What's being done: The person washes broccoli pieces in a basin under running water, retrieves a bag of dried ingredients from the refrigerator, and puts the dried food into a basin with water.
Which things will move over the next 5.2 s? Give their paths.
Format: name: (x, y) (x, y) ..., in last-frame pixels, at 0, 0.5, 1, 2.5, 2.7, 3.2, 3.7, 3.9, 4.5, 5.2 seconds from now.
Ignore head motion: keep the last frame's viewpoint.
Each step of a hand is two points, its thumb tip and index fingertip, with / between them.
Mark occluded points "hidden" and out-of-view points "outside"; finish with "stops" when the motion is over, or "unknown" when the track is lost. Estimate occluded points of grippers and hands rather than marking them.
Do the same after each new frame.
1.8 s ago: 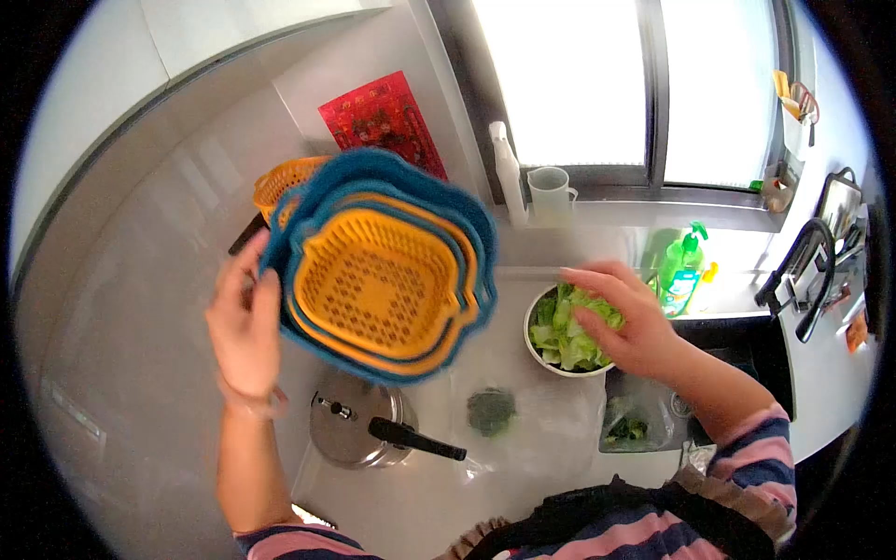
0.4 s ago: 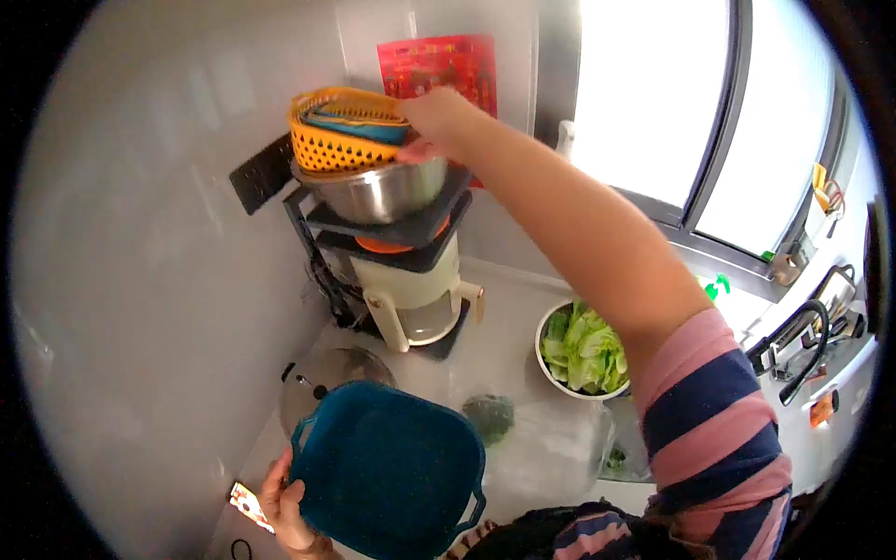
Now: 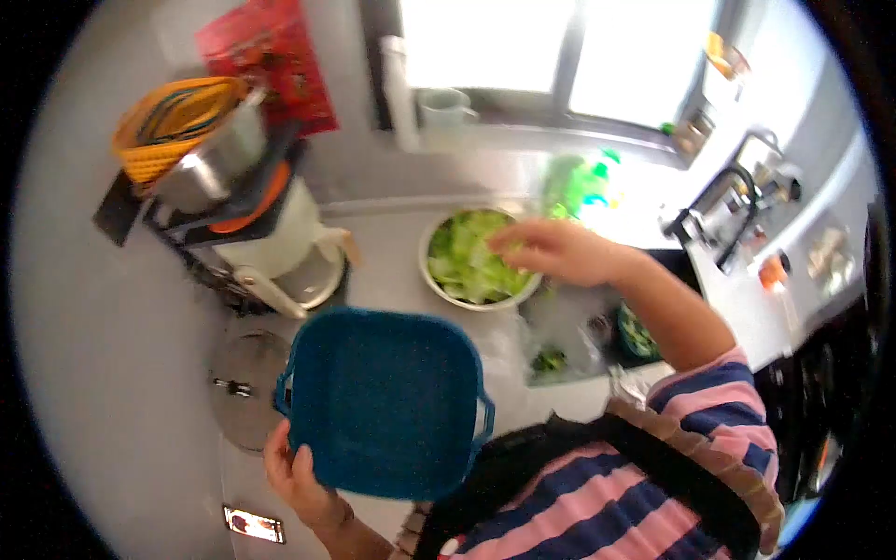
teal plastic basin with handles: (385, 403) (581, 322) (657, 309) (672, 309) (673, 309) (665, 300) (662, 306) (658, 302) (614, 312) (620, 314)
crumpled dish cloth: (637, 384) (637, 384) (707, 349) (744, 318) (744, 318) (744, 318) (744, 318) (744, 318) (744, 318) hidden
left hand: (303, 450)/(282, 418) (541, 367)/(526, 332) (649, 341)/(641, 330) (674, 328)/(650, 323) (675, 325)/(649, 320) (670, 321)/(646, 317) (671, 325)/(650, 322) (655, 337)/(630, 305) (623, 348)/(596, 321) (627, 348)/(603, 320)
right hand: (510, 263)/(497, 240) (661, 384)/(672, 360) (714, 356)/(713, 345) (667, 328)/(661, 322) (661, 308)/(662, 313) (667, 316)/(666, 313) (662, 330)/(659, 326) (662, 328)/(655, 328) (639, 316)/(641, 303) (636, 342)/(628, 323)

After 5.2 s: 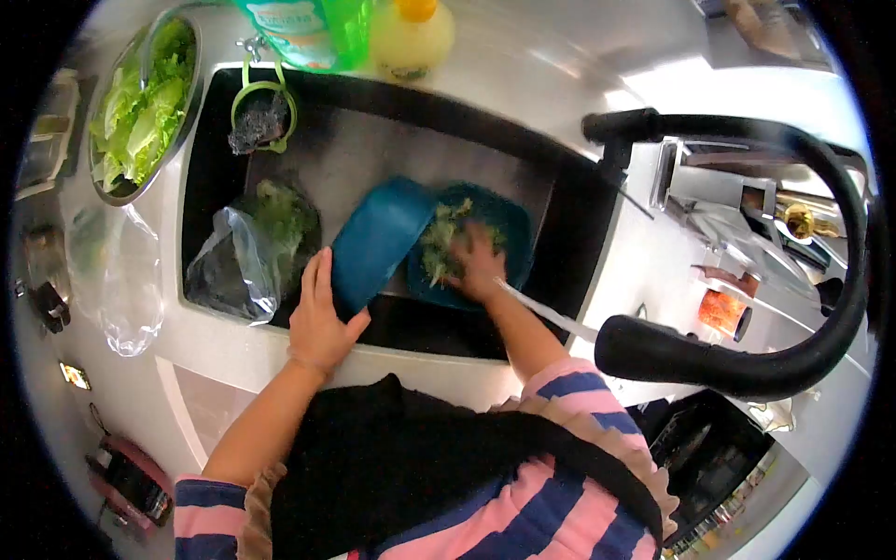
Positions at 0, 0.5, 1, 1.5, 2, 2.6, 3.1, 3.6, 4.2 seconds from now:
broccoli pieces: (451, 241) (458, 249) (468, 233) (454, 250) (462, 241) (459, 244) (452, 253) (480, 238) (482, 239)
right hand: (452, 270)/(455, 234) (476, 227)/(487, 203) (451, 278)/(445, 246) (454, 242)/(458, 210) (453, 274)/(453, 233) (450, 269)/(458, 232) (466, 275)/(455, 246) (440, 261)/(443, 242) (438, 251)/(426, 232)

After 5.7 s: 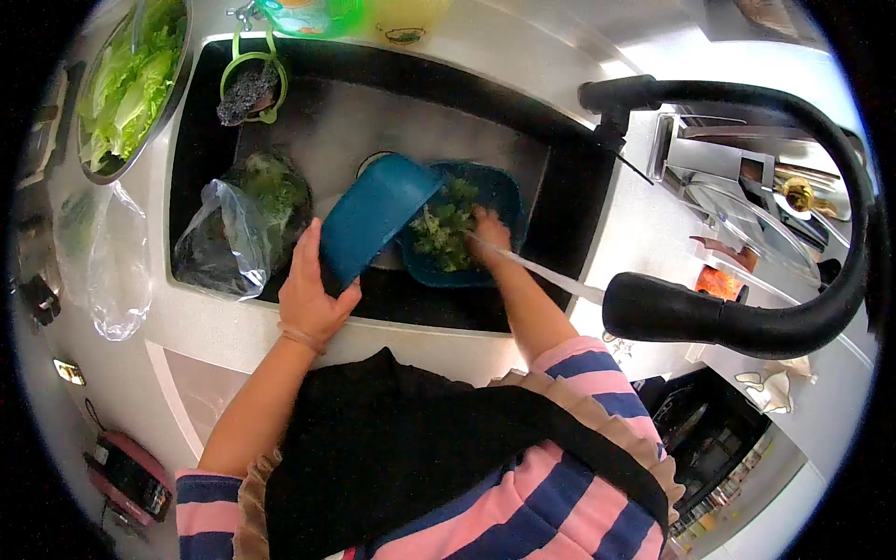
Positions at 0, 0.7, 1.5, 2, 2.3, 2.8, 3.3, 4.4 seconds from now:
teal plastic basin with handles: (377, 218) (382, 217) (402, 199) (411, 200) (341, 191) (355, 193) (350, 194) (329, 190)
broccoli pieces: (448, 224) (457, 212) (469, 226) (464, 240) (447, 232) (450, 221) (457, 232) (415, 235)
left hand: (349, 279)/(314, 220) (343, 274)/(309, 220) (390, 275)/(338, 210) (376, 280)/(342, 205) (338, 270)/(289, 211) (342, 272)/(294, 213) (339, 272)/(289, 213) (327, 258)/(277, 211)
right hand: (476, 222)/(482, 201) (443, 237)/(444, 207) (455, 219)/(440, 221) (468, 225)/(469, 227) (435, 205)/(442, 191) (445, 250)/(443, 215) (469, 222)/(474, 191) (392, 224)/(394, 175)

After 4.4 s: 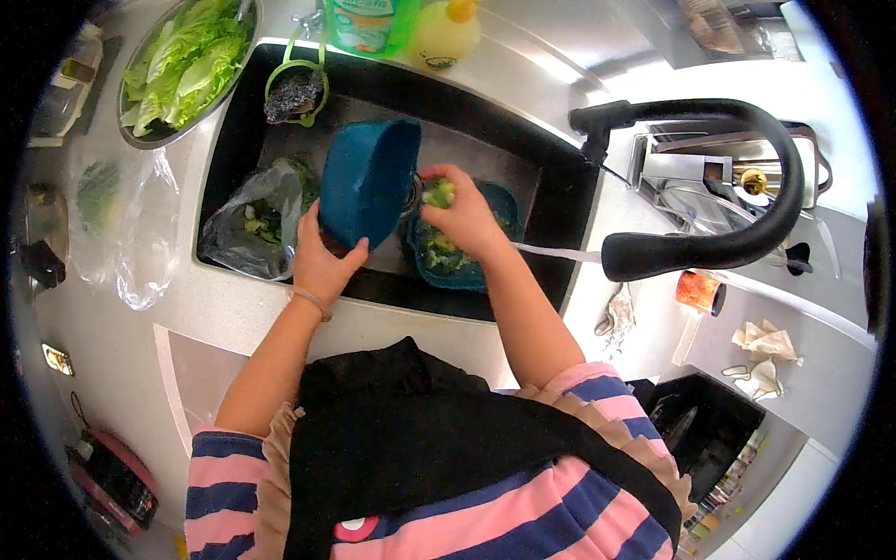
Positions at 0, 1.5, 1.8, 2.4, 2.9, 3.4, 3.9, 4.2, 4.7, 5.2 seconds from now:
broccoli pieces: (442, 224) (369, 185) (371, 185) (371, 186) (373, 187) (373, 187) (361, 185) stops
left hand: (362, 242)/(320, 197) (326, 234)/(303, 212) (325, 233)/(306, 210) (326, 235)/(306, 213) (329, 232)/(309, 209) (331, 233)/(309, 207) (325, 227)/(314, 209) stops
right hand: (424, 213)/(426, 174) (428, 264)/(422, 227) (432, 274)/(428, 248) (445, 232)/(447, 220) (457, 227)/(462, 212) (444, 246)/(448, 229) (430, 198)/(429, 187) (476, 212)/(484, 199) (457, 212)/(452, 224) (461, 178)/(460, 188)

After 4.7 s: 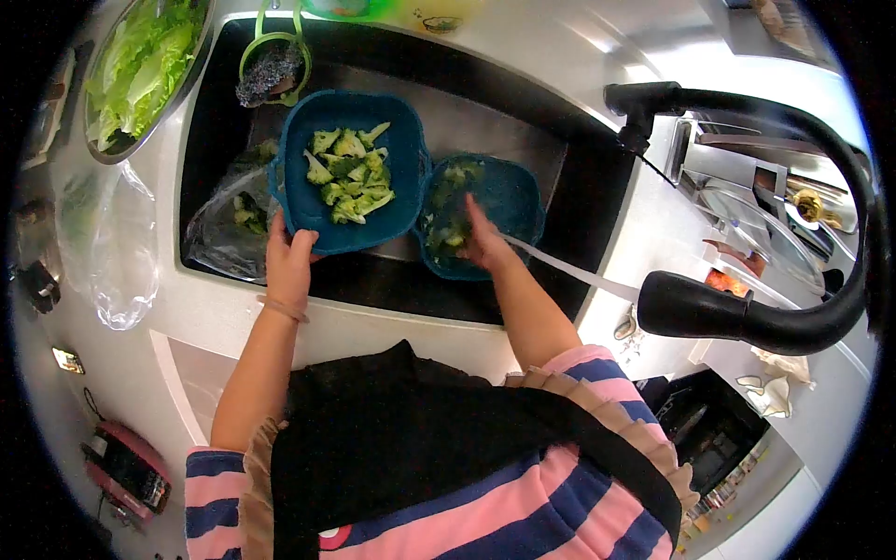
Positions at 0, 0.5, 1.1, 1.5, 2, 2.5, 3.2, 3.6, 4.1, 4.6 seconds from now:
teal plastic basin with handles: (350, 172) (350, 171) (354, 172) (359, 173) (352, 170) (350, 171) (355, 172) (369, 181) (540, 237) (556, 233)
broccoli pieces: (350, 174) (349, 173) (351, 175) (354, 176) (346, 170) (345, 167) (348, 169) (363, 179) (522, 241) (520, 238)
left hand: (308, 229)/(294, 204) (309, 228)/(299, 205) (311, 229)/(297, 203) (314, 232)/(299, 201) (305, 229)/(302, 205) (308, 229)/(297, 203) (311, 230)/(298, 202) (319, 234)/(307, 200) (466, 270)/(471, 249) (488, 270)/(485, 260)
right hand: (470, 195)/(465, 205) (475, 156)/(474, 166) (466, 188)/(470, 181) (482, 215)/(486, 202) (451, 182)/(444, 169) (492, 180)/(510, 175) (470, 176)/(467, 172) (437, 202)/(434, 175) (530, 220)/(548, 183) (523, 287)/(528, 243)

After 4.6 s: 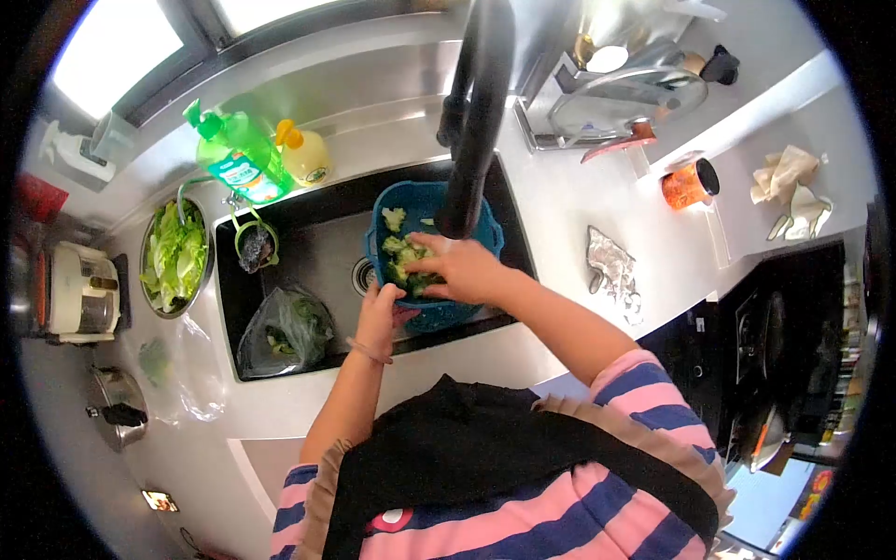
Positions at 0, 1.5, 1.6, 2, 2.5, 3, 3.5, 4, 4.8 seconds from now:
teal plastic basin with handles: (431, 241) (441, 262) (437, 260) (405, 267) (364, 256) (367, 254) (367, 255) (368, 255) (407, 255)
broccoli pieces: (410, 258) (436, 273) (430, 265) (387, 259) (364, 247) (364, 244) (366, 245) (357, 241) (400, 264)
left hand: (397, 285)/(403, 285) (406, 306)/(406, 294) (407, 301)/(405, 288) (393, 319)/(358, 290) (375, 327)/(316, 287) (376, 326)/(313, 283) (380, 329)/(314, 285) (366, 325)/(320, 289) (390, 309)/(390, 293)
right hand: (430, 285)/(415, 257) (451, 233)/(450, 230) (457, 237)/(453, 224) (385, 276)/(401, 223) (336, 284)/(343, 228) (328, 287)/(334, 234) (328, 286)/(335, 231) (335, 281)/(344, 228) (427, 287)/(410, 270)

